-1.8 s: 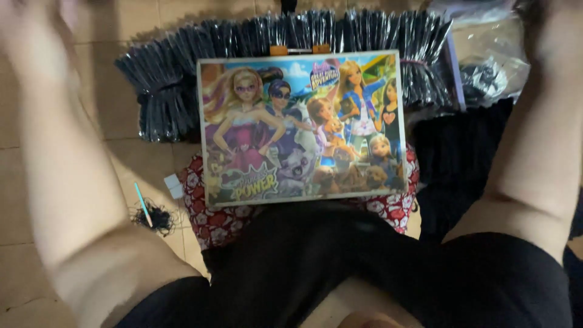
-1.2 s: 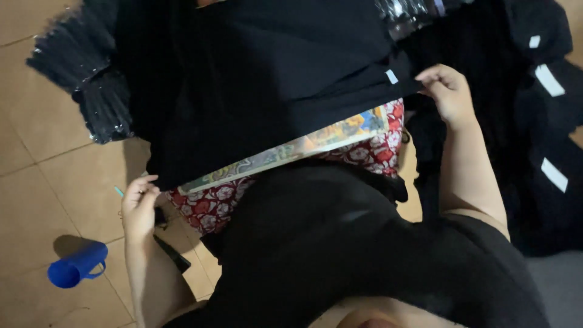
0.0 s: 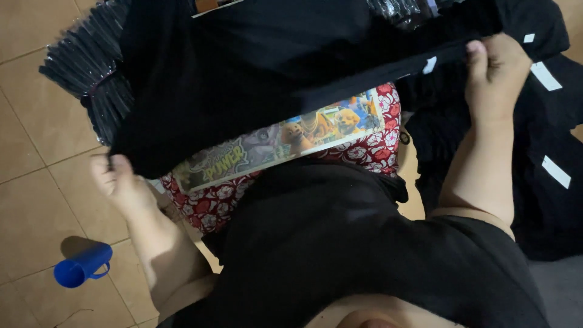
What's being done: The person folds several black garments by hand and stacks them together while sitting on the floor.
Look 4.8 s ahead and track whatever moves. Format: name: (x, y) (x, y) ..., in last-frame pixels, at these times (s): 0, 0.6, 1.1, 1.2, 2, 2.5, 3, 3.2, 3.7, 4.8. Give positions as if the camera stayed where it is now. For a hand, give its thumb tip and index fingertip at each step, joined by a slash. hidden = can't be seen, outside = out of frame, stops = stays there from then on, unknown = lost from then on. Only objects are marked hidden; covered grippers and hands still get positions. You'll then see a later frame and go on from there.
black long-sleeved garment: (273, 68) (249, 67) outside outside (270, 81) (268, 81) (268, 93) (274, 100) (274, 97) (241, 91)
left hand: (122, 154)/(119, 155) (27, 139)/(33, 149) outside outside (149, 125)/(148, 121) (190, 152)/(170, 155) (160, 153)/(157, 153) (182, 158)/(180, 170) (181, 155)/(177, 162) (186, 137)/(157, 123)
right hand: (465, 40)/(471, 69) outside/(516, 12) unknown

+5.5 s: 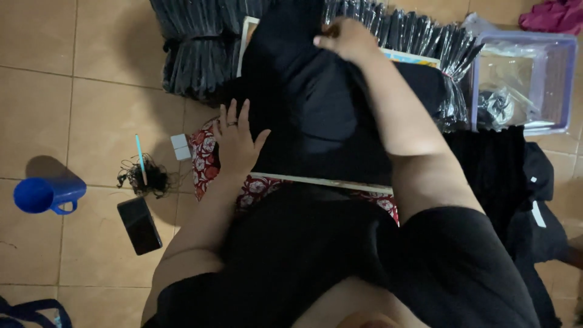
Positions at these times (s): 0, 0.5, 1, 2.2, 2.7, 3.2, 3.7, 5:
black long-sleeved garment: (323, 109) (327, 110) (334, 113) (347, 115) (347, 115) (339, 116) (337, 100) (347, 116)
left hand: (268, 130)/(246, 102) (270, 132)/(243, 103) (252, 134)/(249, 134) (332, 155)/(344, 115) (333, 157)/(346, 116) (261, 37)/(245, 36) (265, 12)/(246, 23) (247, 88)/(250, 82)

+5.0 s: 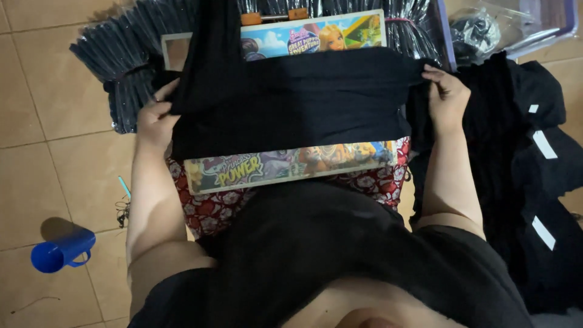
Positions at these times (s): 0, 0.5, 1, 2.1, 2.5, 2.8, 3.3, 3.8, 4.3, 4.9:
black long-sleeved garment: (296, 102) (297, 108) (284, 114) (264, 127) (257, 135) (262, 139) (282, 140) (297, 136) (304, 135) (303, 135)
left hand: (186, 106)/(187, 100) (192, 131)/(194, 131) (190, 135)/(187, 114) (154, 118)/(155, 112) (218, 141)/(187, 104) (195, 151)/(209, 137) (193, 158)/(197, 156) (212, 160)/(204, 154) (200, 146)/(199, 149) (213, 140)/(206, 133)
right hand: (431, 82)/(420, 77) (422, 99)/(409, 95) (370, 96)/(378, 67) (223, 21)/(227, 14) (222, 6)/outside (419, 140)/(406, 135) (456, 171)/(474, 151) (408, 100)/(405, 99) (434, 98)/(437, 107) (402, 101)/(412, 98)

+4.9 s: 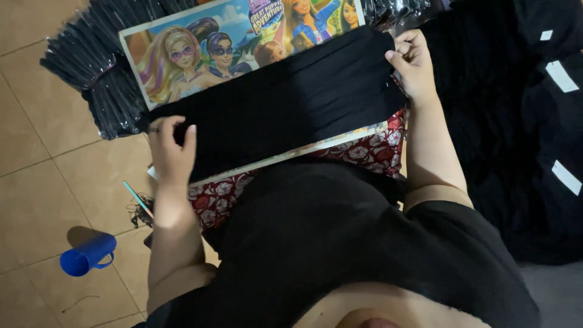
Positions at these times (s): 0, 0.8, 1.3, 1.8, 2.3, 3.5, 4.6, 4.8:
black long-sleeved garment: (282, 108) (276, 105) (269, 109) (258, 109) (259, 109) (265, 110) (276, 106) (276, 106)
left hand: (191, 127)/(183, 121) (262, 154)/(244, 97) (245, 159)/(222, 107) (327, 92)/(333, 61) (334, 95)/(339, 66) (344, 114)/(352, 77) (379, 109)/(384, 53) (378, 108)/(382, 52)
right hand: (388, 50)/(398, 44) (361, 73)/(370, 40) (315, 113)/(315, 71) (381, 101)/(389, 84) (367, 173)/(362, 150) (406, 87)/(385, 81) (386, 49)/(374, 63) (381, 57)/(374, 58)

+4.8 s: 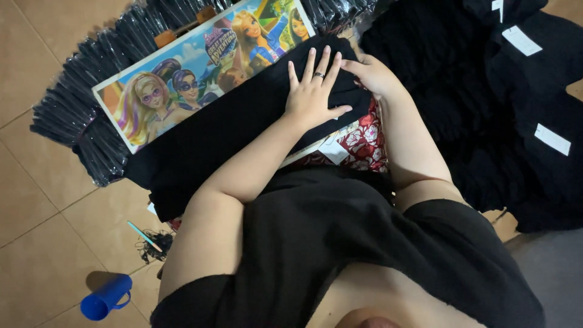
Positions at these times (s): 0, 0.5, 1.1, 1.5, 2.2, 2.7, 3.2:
black long-sleeved garment: (251, 126) (250, 124) (243, 124) (239, 129) (230, 131) stops
left hand: (350, 108)/(339, 56) (350, 107)/(340, 56) (278, 73)/(304, 63) (303, 84)/(304, 74) (275, 73)/(275, 50) (275, 51)/(265, 61) (279, 60)/(274, 44)
right hand: (338, 61)/(333, 62) (346, 62)/(336, 63) (331, 68)/(331, 49) (365, 49)/(350, 51) (289, 124)/(281, 94) (309, 133)/(311, 127) (318, 149)/(307, 128)

